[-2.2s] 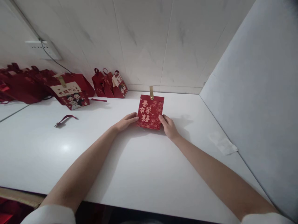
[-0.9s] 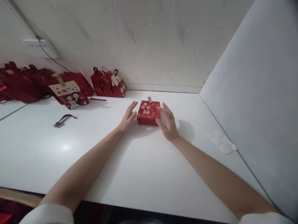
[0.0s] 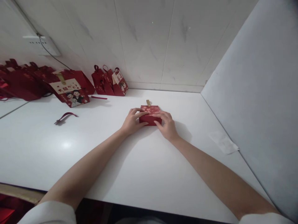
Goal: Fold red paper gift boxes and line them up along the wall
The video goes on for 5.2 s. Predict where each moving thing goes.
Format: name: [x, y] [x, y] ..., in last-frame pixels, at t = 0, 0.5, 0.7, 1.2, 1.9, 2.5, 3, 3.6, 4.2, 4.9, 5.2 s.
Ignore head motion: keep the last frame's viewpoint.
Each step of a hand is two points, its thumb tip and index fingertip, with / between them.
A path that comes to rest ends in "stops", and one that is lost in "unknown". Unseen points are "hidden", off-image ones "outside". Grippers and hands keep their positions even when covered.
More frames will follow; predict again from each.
red gift box with gold characters and gold handle: [150, 116] [150, 115] [150, 115] [151, 115] [150, 116] [149, 117] [145, 115] [158, 129] stops
left hand: [147, 123]/[149, 113] [147, 120]/[149, 113] [148, 120]/[149, 113] [149, 120]/[151, 114] [147, 118]/[151, 114] [139, 110]/[138, 108] [141, 113]/[139, 106] [154, 131]/[156, 125] stops
right hand: [157, 120]/[153, 116] [157, 120]/[153, 117] [157, 120]/[153, 117] [156, 118]/[154, 118] [157, 117]/[156, 115] [160, 115]/[157, 110] [160, 116]/[169, 104] [168, 117]/[160, 99] [182, 120]/[177, 120] [181, 121]/[182, 125] [184, 127]/[184, 126]

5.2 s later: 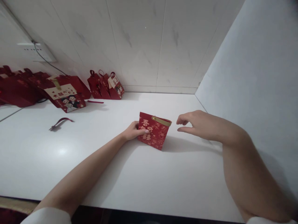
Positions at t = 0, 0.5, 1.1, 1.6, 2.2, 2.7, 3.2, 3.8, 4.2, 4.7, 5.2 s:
red gift box with gold characters and gold handle: [154, 131] [155, 130] [154, 132] [155, 133] [155, 133] [156, 133] [156, 133] [156, 133] [141, 128] [142, 129] [152, 137]
left hand: [149, 132]/[153, 126] [150, 133]/[151, 128] [155, 122]/[155, 119] [156, 123]/[155, 122] [157, 122]/[153, 122] [158, 122]/[158, 121] [158, 123]/[156, 123] [158, 124]/[155, 125] [139, 105]/[141, 96] [138, 132]/[144, 118] [140, 124]/[142, 124]
right hand: [179, 128]/[180, 127] [165, 120]/[167, 126] [162, 121]/[153, 120] [161, 120]/[159, 121] [162, 120]/[161, 122] [163, 120]/[163, 122] [163, 121]/[163, 120] [173, 123]/[176, 129] [179, 148]/[172, 149] [175, 136]/[171, 133] [160, 128]/[155, 119]

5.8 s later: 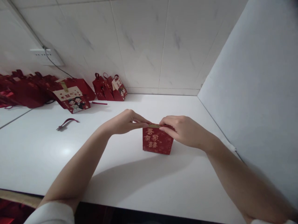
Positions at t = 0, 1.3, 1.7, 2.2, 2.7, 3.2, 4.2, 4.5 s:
left hand: [147, 125]/[154, 125] [154, 123]/[158, 126] [152, 124]/[158, 127] [155, 131]/[155, 132] [154, 131]/[157, 132] [154, 132]/[156, 133] [151, 133]/[154, 134] [151, 134]/[154, 135]
right hand: [163, 127]/[161, 130] [163, 126]/[157, 127] [163, 127]/[156, 125] [163, 130]/[161, 131] stops

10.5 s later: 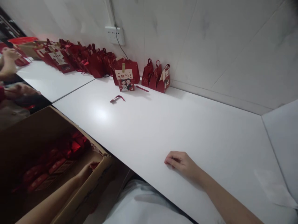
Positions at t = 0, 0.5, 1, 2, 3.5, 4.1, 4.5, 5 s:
red gift box with cartoon couple and red handle: [163, 80] [163, 80] [163, 80] [166, 73] [206, 123] [190, 131] [193, 133] [194, 126]
right hand: [168, 158]/[168, 166] [169, 158]/[168, 164] [169, 158]/[168, 164] [171, 155]/[167, 156] [208, 125]/[208, 111] [206, 128]/[203, 129] [206, 120]/[203, 117] [207, 116]/[202, 111]

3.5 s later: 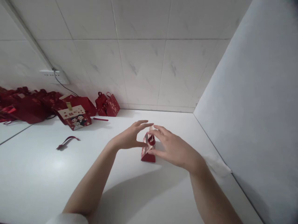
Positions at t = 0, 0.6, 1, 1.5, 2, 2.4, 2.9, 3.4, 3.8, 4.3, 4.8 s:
red gift box with cartoon couple and red handle: [149, 147] [140, 160] [142, 161] [140, 154] [141, 151] [142, 153] [141, 152] [142, 152] [141, 152] [142, 159] [141, 152]
left hand: [148, 145]/[153, 125] [142, 148]/[145, 148] [144, 150]/[147, 151] [142, 147]/[144, 150] [136, 141]/[139, 140] [143, 142]/[140, 147] [139, 142]/[138, 146] [142, 141]/[136, 146] [141, 140]/[139, 144] [146, 134]/[140, 140] [145, 141]/[142, 140]
right hand: [150, 149]/[148, 136] [152, 151]/[151, 152] [150, 144]/[146, 142] [147, 141]/[142, 138] [152, 140]/[150, 145] [149, 140]/[149, 145] [146, 144]/[147, 145] [148, 140]/[147, 146] [147, 140]/[146, 143] [149, 138]/[146, 139] [147, 139]/[146, 136]

